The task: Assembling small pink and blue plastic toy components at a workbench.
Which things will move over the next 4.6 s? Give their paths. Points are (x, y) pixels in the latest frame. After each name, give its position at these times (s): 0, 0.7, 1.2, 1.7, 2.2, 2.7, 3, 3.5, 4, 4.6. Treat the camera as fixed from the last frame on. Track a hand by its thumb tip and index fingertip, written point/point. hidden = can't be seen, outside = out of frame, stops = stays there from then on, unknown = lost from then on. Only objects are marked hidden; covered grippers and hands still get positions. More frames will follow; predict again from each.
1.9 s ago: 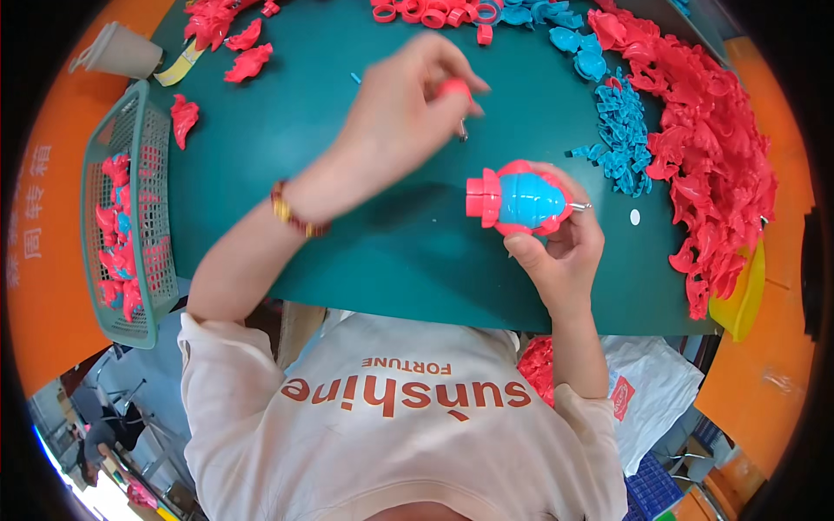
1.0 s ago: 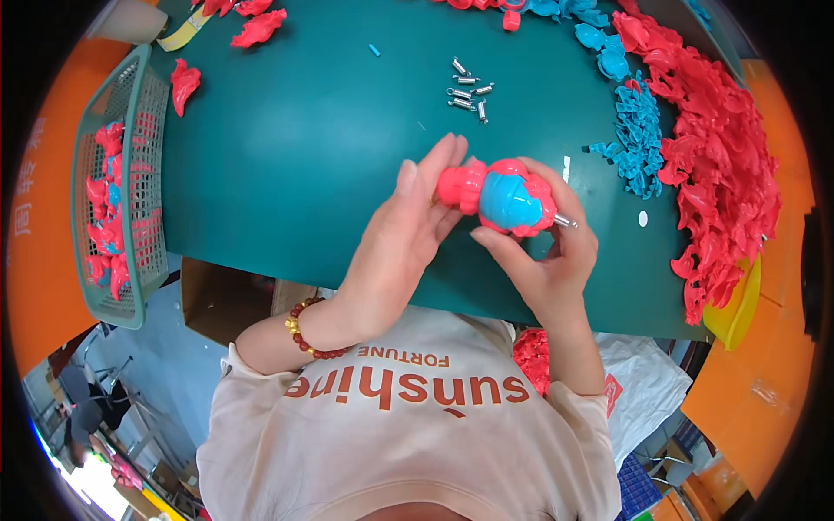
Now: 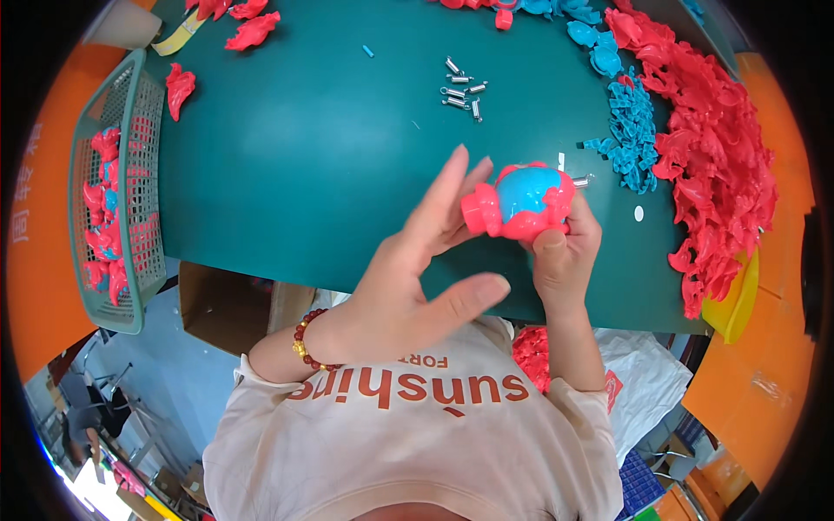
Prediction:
pink and blue toy dinosaur body: (525, 202) (471, 235) (103, 219) (99, 204) (99, 204) hidden hidden hidden hidden hidden
pink toy body half shell: (253, 31) (253, 31) (253, 31) (264, 44) (274, 55) (425, 176) (453, 217) (456, 247) (461, 228) (424, 202)
small metal spring: (476, 109) (476, 109) (476, 109) (476, 109) (489, 112) (476, 173) (490, 185) (477, 214) (501, 200) (475, 213)
left hand: (505, 301)/(461, 147) (470, 273)/(473, 185) (98, 202)/(94, 193) (302, 19)/(271, 4) (295, 79)/(280, 68) (393, 216)/(406, 198) (411, 247)/(425, 235) (404, 279)/(431, 266) (431, 239)/(446, 206) (403, 204)/(424, 162)
right hand: (526, 242)/(533, 173) (454, 265)/(473, 204) (498, 217)/(468, 192) (488, 159)/(480, 146) (499, 121)/(494, 105) (497, 178)/(490, 163) (506, 187)/(501, 172) (492, 208)/(489, 199) (505, 213)/(508, 202) (621, 69)/(625, 53)

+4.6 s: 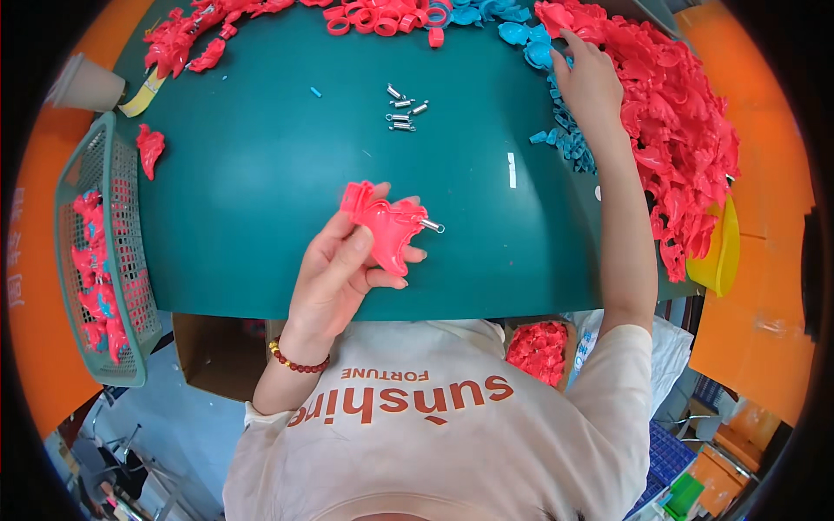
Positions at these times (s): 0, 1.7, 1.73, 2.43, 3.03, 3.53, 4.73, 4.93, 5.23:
pink toy body half shell: (386, 224) (402, 228) (401, 228) (400, 231) (395, 227) (423, 272) (417, 224) (417, 226) (426, 233)
small metal spring: (431, 225) hidden hidden (440, 224) hidden hidden (394, 180) (396, 184) (406, 190)
blue plastic belly plate: hidden (407, 198) (407, 198) (405, 205) (398, 196) (398, 260) (390, 222) (391, 223) (400, 231)
small blue plastic spine strip: hidden hidden hidden hidden hidden hidden (513, 160) (513, 159) (448, 210)
left hand: (365, 229)/(381, 187) (407, 256)/(398, 198) (407, 256)/(398, 198) (405, 249)/(394, 196) (402, 255)/(390, 200) (380, 241)/(418, 237) (363, 213)/(408, 204) (366, 216)/(408, 208) (379, 225)/(412, 211)
right hand: (557, 57)/(558, 41) (445, 203)/(441, 198) (445, 203)/(441, 198) (439, 207)/(430, 200) (436, 203)/(431, 193) (441, 238)/(414, 220) (534, 178)/(525, 162) (534, 174)/(526, 158) (485, 210)/(478, 197)

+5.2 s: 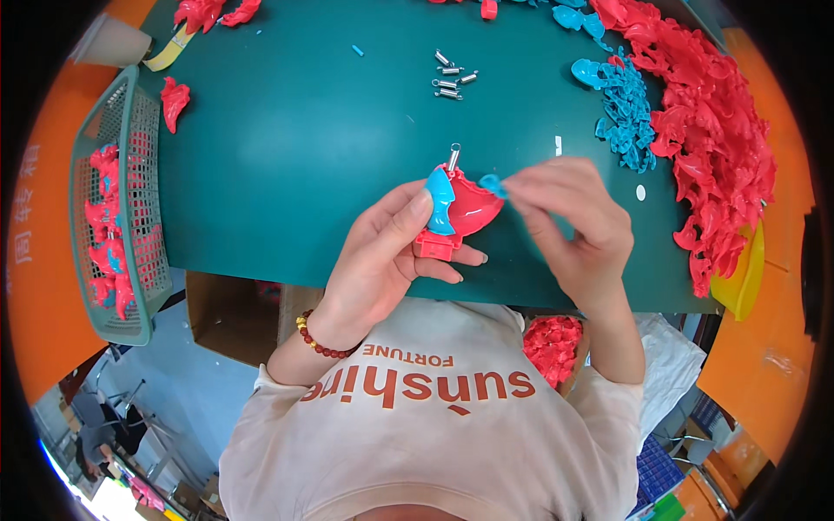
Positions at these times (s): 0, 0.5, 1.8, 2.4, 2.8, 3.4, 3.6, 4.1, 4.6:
pink toy body half shell: (467, 207) (463, 217) (468, 239) (453, 207) (443, 175) (390, 169) (407, 180) (450, 211) (463, 233)
small metal spring: (453, 158) (454, 164) (461, 187) (443, 155) (469, 148) (362, 126) (380, 134) (431, 154) (457, 184)
blue plastic belly plate: (439, 202) (443, 206) (445, 232) (439, 202) (454, 187) (364, 173) (379, 181) (419, 202) (440, 230)
small blue plastic spine strip: (493, 185) (470, 189) (478, 213) hidden hidden (444, 157) (474, 160) (456, 179) (475, 207)
left hand: (418, 192)/(452, 183) (424, 198)/(449, 195) (426, 220)/(451, 207) (430, 198)/(443, 180) (457, 198)/(430, 150) (346, 173)/(370, 154) (351, 176)/(385, 162) (395, 193)/(433, 188) (427, 223)/(442, 205)
right hand: (530, 191)/(526, 176) (495, 214)/(492, 201) (491, 225)/(485, 190) (476, 204)/(467, 186) (487, 179)/(476, 154) (479, 163)/(457, 145) (483, 176)/(468, 154) (481, 195)/(473, 182) (489, 223)/(477, 187)

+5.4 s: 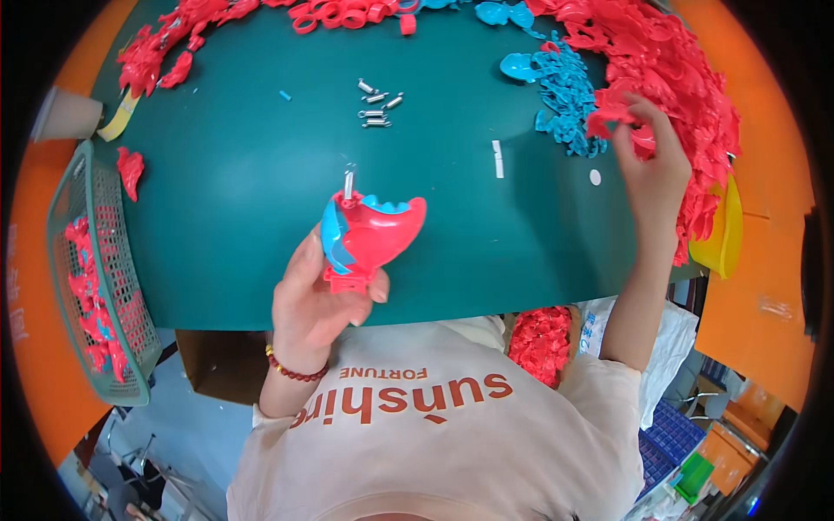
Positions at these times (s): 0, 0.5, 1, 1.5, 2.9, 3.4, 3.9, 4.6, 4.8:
pink toy body half shell: (375, 237) (378, 235) (398, 264) (393, 241) (404, 253) (412, 244) (429, 234) (481, 180) (499, 170)
small metal spring: (348, 184) (334, 173) (373, 190) (373, 226) (409, 189) (452, 194) (478, 228) (536, 199) (552, 195)
blue plastic belly plate: (335, 237) (324, 236) (342, 248) (381, 268) (418, 248) (430, 246) (436, 252) (488, 193) (507, 181)
small blue plastic spine strip: (384, 204) (373, 199) (397, 228) (402, 212) hidden hidden hidden hidden hidden
pink toy body half shell: (615, 117) (436, 248) (445, 297) (433, 254) (442, 253) (453, 265) (443, 281) (489, 216) (506, 206)
left hand: (301, 227)/(357, 204) (278, 227)/(354, 187) (311, 246)/(361, 208) (385, 287)/(363, 213) (414, 312)/(389, 212) (439, 301)/(372, 208) (424, 297)/(391, 229) (422, 89)/(426, 61) (477, 46)/(474, 30)
right hand: (616, 129)/(619, 108) (434, 234)/(423, 208) (450, 341)/(410, 223) (425, 292)/(431, 182) (437, 268)/(406, 202) (449, 286)/(403, 202) (423, 318)/(420, 215) (465, 227)/(496, 164) (471, 217)/(510, 156)

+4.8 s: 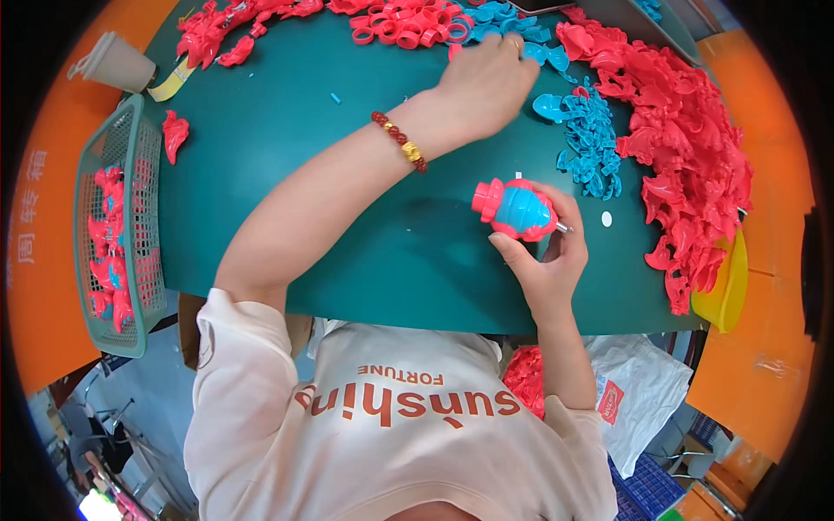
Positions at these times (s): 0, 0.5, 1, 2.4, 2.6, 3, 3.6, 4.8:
pink toy body half shell: (519, 199) (525, 197) (518, 200) (455, 219) (381, 226) (140, 206) (118, 229) (118, 229)
small metal spring: (563, 228) (574, 227) (564, 230) (494, 251) (423, 232) (140, 179) hidden hidden
blue plastic belly plate: (524, 210) (534, 207) (523, 213) (446, 232) (370, 235) (127, 225) hidden hidden
pink toy body half shell: (520, 232) (529, 228) (519, 237) (447, 255) (373, 261) (144, 232) hidden hidden
pink plastic ring collar: (456, 53) (474, 71) (452, 196) (402, 220) (320, 234) hidden hidden hidden
left hand: (515, 84)/(516, 69) (464, 83)/(465, 58) (449, 202)/(464, 171) (400, 238)/(406, 191) (327, 235)/(324, 197) (117, 251)/(102, 235) (194, 157)/(174, 128) (245, 68)/(229, 57)
right hand: (487, 238)/(530, 188) (494, 238)/(543, 183) (485, 251)/(535, 182) (421, 264)/(455, 195) (413, 274)/(410, 194) (427, 133)/(417, 102) (455, 156)/(439, 129) (200, 70)/(187, 73)

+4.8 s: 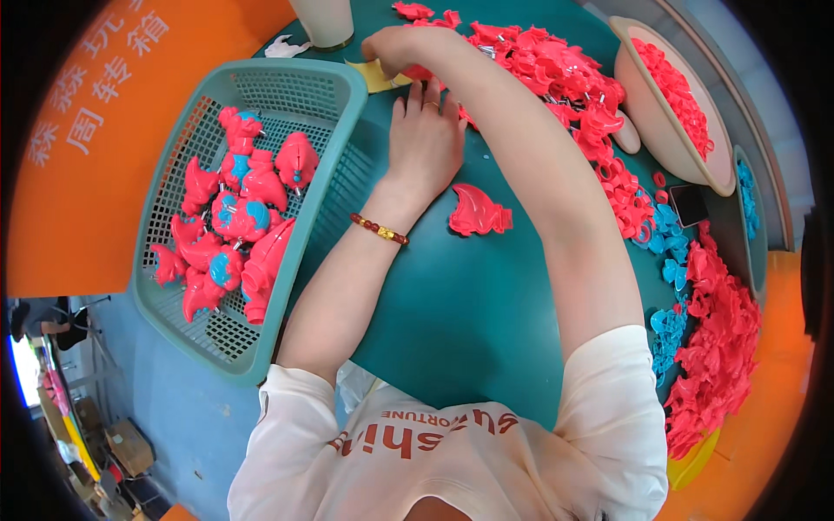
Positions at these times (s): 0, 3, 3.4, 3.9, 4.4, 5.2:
heap of pink toy shells: (541, 72) (508, 153) (506, 190) stops
pink plastic ring collar: hidden (601, 55) (601, 55) (569, 51) (644, 152) hidden
left hand: (460, 123)/(449, 96) (459, 38)/(452, 34) (454, 36)/(458, 44) (465, 40)/(464, 49) (473, 47)/(466, 49) (475, 80)/(482, 65)
right hand: (392, 71)/(372, 60) (514, 70)/(505, 67) (556, 79)/(547, 78) (560, 63)/(563, 65) (642, 171)/(638, 160) (500, 66)/(490, 56)

